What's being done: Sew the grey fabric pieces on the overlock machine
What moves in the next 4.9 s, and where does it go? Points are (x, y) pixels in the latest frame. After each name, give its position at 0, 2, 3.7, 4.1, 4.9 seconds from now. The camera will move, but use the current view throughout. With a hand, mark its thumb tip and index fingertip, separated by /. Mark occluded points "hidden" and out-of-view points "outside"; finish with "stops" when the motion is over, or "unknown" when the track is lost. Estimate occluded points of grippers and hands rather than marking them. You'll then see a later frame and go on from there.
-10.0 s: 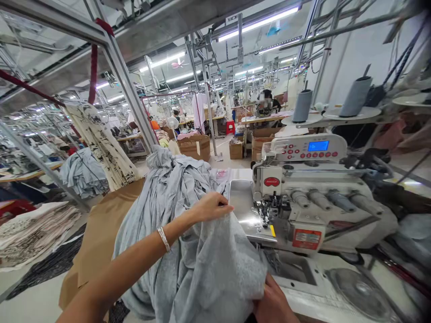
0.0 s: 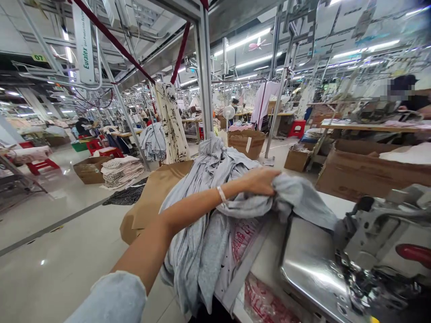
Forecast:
grey fabric piece: (276, 197) (260, 208) stops
left hand: (273, 193)/(279, 185) (218, 316)/(239, 315) unknown

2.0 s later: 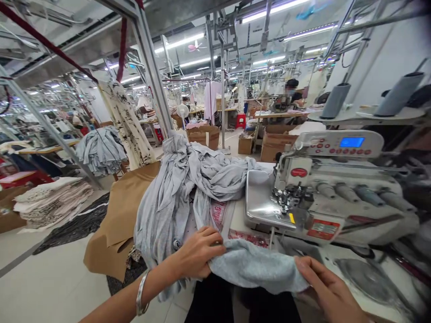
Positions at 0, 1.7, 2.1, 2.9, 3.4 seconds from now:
grey fabric piece: (253, 266) hidden (255, 259) (275, 239) (292, 243)

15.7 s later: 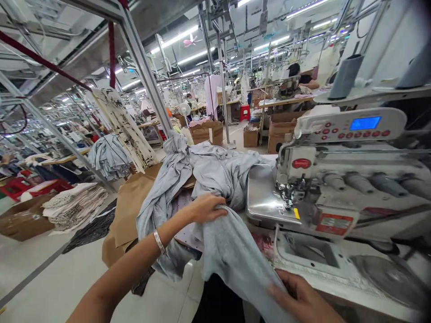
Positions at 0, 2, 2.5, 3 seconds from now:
grey fabric piece: (236, 256) (341, 277) (379, 279) (247, 248)
right hand: (270, 283)/(266, 287) outside/(409, 211) unknown

